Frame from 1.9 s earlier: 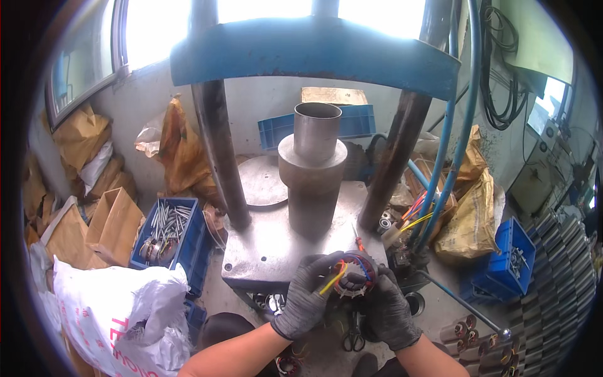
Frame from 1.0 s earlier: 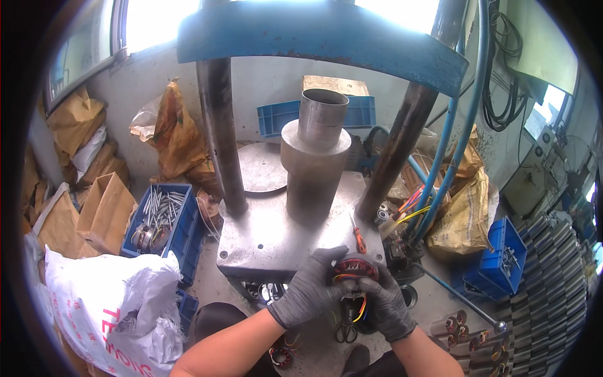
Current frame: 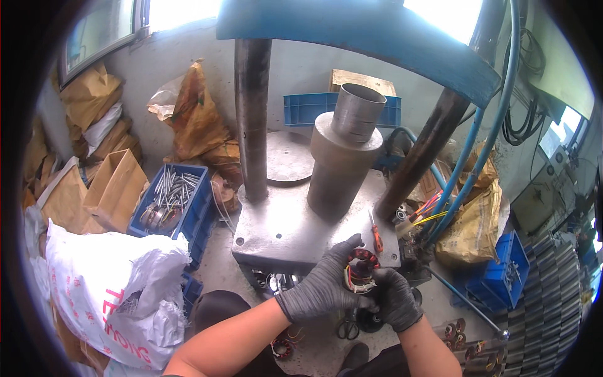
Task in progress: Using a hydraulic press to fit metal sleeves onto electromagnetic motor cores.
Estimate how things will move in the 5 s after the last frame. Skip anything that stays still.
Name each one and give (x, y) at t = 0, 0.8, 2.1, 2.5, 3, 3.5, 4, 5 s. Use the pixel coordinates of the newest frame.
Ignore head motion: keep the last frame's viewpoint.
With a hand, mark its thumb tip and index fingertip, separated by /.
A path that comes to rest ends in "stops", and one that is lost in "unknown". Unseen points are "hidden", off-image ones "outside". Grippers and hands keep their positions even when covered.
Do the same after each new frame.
motor core with red windings and wires: (362, 270) (339, 262) (355, 279) (355, 276) (352, 274) (331, 254) (325, 205) (360, 82)
orange-handled screwdriver: (376, 234) (387, 224) (398, 282) (405, 313) (411, 262) (364, 239) (363, 237) (365, 242)
left hand: (368, 302)/(358, 241) (350, 295)/(334, 240) (368, 310)/(351, 247) (368, 308)/(348, 243) (360, 296)/(348, 249) (309, 238)/(347, 249) (334, 223)/(326, 185) (375, 95)/(367, 78)
right hand: (378, 270)/(358, 266) (385, 239)/(390, 229) (397, 300)/(412, 289) (409, 326)/(427, 310) (413, 278)/(425, 268) (366, 254)/(366, 242) (370, 244)/(369, 245) (366, 286)/(369, 278)

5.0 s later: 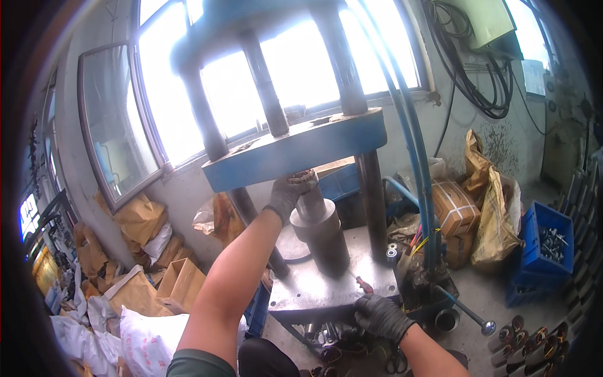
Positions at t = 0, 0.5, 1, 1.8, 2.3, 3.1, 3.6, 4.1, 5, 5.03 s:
metal sleeve: hidden hidden hidden hidden hidden hidden outside outside (255, 365) (255, 365)
left hand: (315, 182)/(310, 171) (309, 185)/(300, 173) (247, 303)/(253, 295) outside outside outside outside outside outside outside
right hand: (359, 315)/(361, 309) (351, 330)/(357, 323) (366, 345)/(366, 340) (359, 354)/(358, 336) (368, 348)/(362, 336) (375, 340)/(370, 333) (384, 341)/(376, 333) (424, 343)/(424, 336) (425, 333)/(422, 328) (424, 333)/(421, 328)

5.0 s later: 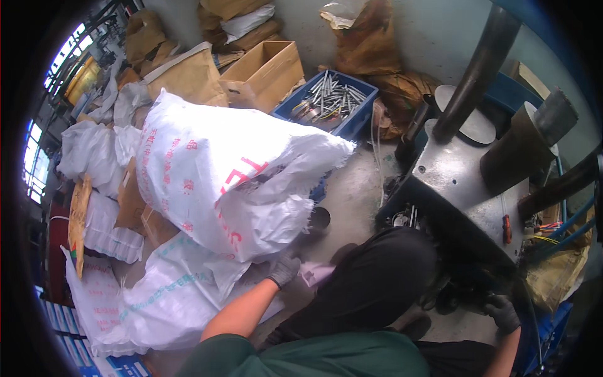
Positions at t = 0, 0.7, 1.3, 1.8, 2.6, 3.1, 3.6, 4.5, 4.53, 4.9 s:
white woven sack with teal print: (171, 295) (159, 296) (161, 290) (162, 287) (164, 289) (161, 296) (161, 296) (160, 289) (162, 285) (166, 291)
crumpled pinkish wrapping paper: (316, 274) (228, 271) (234, 266) (247, 277) (271, 297) (315, 265) (321, 217) (335, 198) (338, 198) (326, 201)
left hand: (298, 259)/(299, 258) (250, 289)/(247, 279) (257, 287)/(257, 278) (262, 289)/(264, 282) (287, 282)/(290, 276) (328, 246)/(326, 238) (306, 210)/(307, 204) (234, 236)/(229, 235) (237, 235)/(232, 234) (262, 258)/(255, 252)
right hand: (487, 309)/(486, 300) (490, 309)/(490, 297) (489, 312)/(488, 305) (486, 314)/(486, 307) (489, 316)/(489, 307) (484, 299)/(488, 278) (322, 220)/(322, 185) (336, 194)/(341, 171) (337, 194)/(341, 173) (336, 198)/(335, 178)

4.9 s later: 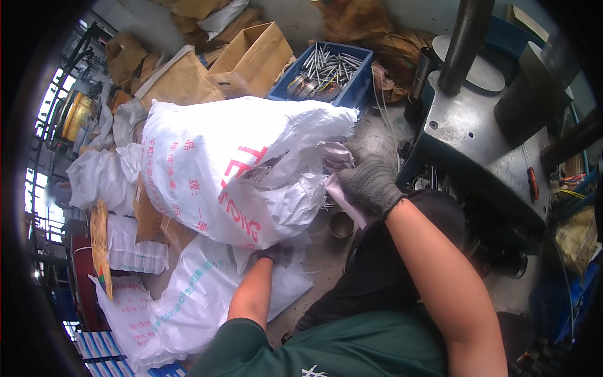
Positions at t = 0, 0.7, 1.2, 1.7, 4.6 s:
crumpled pinkish wrapping paper: (338, 174) (338, 178) (350, 185) (362, 156) (368, 158)
left hand: (286, 243)/(278, 238) (296, 277)/(295, 266) (333, 224)/(334, 211) (326, 248)/(321, 239) (353, 209)/(357, 190)
right hand: (347, 169)/(343, 148) (346, 173)/(340, 152) (350, 179)/(342, 157) (361, 154)/(364, 138) (382, 137)/(387, 129)

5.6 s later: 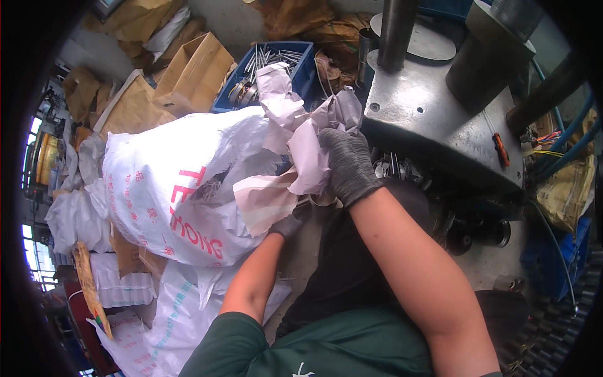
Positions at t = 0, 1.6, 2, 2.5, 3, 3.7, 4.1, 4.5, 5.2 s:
white woven sack with teal print: (179, 316) hidden hidden hidden hidden hidden (146, 340) stops
crumpled pinkish wrapping paper: (300, 151) (310, 164) (303, 165) (299, 165) (297, 162) (293, 165) (298, 161) (310, 158) (332, 139)
right hand: (319, 133)/(321, 125) (305, 144)/(304, 138) (317, 135)/(313, 136) (308, 141)/(306, 137) (309, 141)/(303, 133) (305, 140)/(304, 132) (313, 135)/(311, 126) (329, 133)/(324, 127) (323, 128)/(315, 130)

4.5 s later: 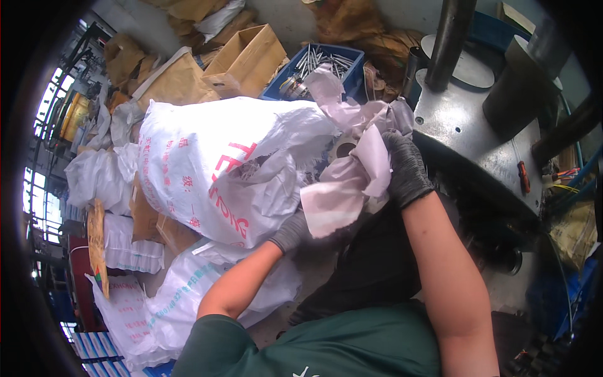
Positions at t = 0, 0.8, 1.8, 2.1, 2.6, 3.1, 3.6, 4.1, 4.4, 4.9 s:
white woven sack with large red letters: (226, 168) (226, 168) (199, 151) (214, 144) (220, 137) (227, 138) (235, 160) stops
crumpled pinkish wrapping paper: (363, 156) (385, 143) (225, 138) (246, 142) hidden hidden hidden hidden hidden hidden
metal sleeve: hidden hidden hidden hidden hidden hidden (328, 225) (325, 216) (397, 154) (545, 196)
left hand: (324, 230)/(330, 217) (385, 190)/(364, 111) (202, 136)/(194, 124) (220, 132)/(214, 120) (229, 107)/(225, 104) (274, 104)/(268, 94) (305, 191)/(298, 179) (337, 226)/(328, 221) (367, 145)/(367, 141) (533, 179)/(539, 171)
right hand: (384, 136)/(379, 131) (377, 132)/(368, 133) (270, 136)/(284, 87) (276, 121)/(287, 100) (269, 134)/(269, 117) (290, 131)/(286, 103) (388, 131)/(384, 103) (541, 254)/(545, 235) (530, 262)/(534, 250) (567, 229)/(540, 199)

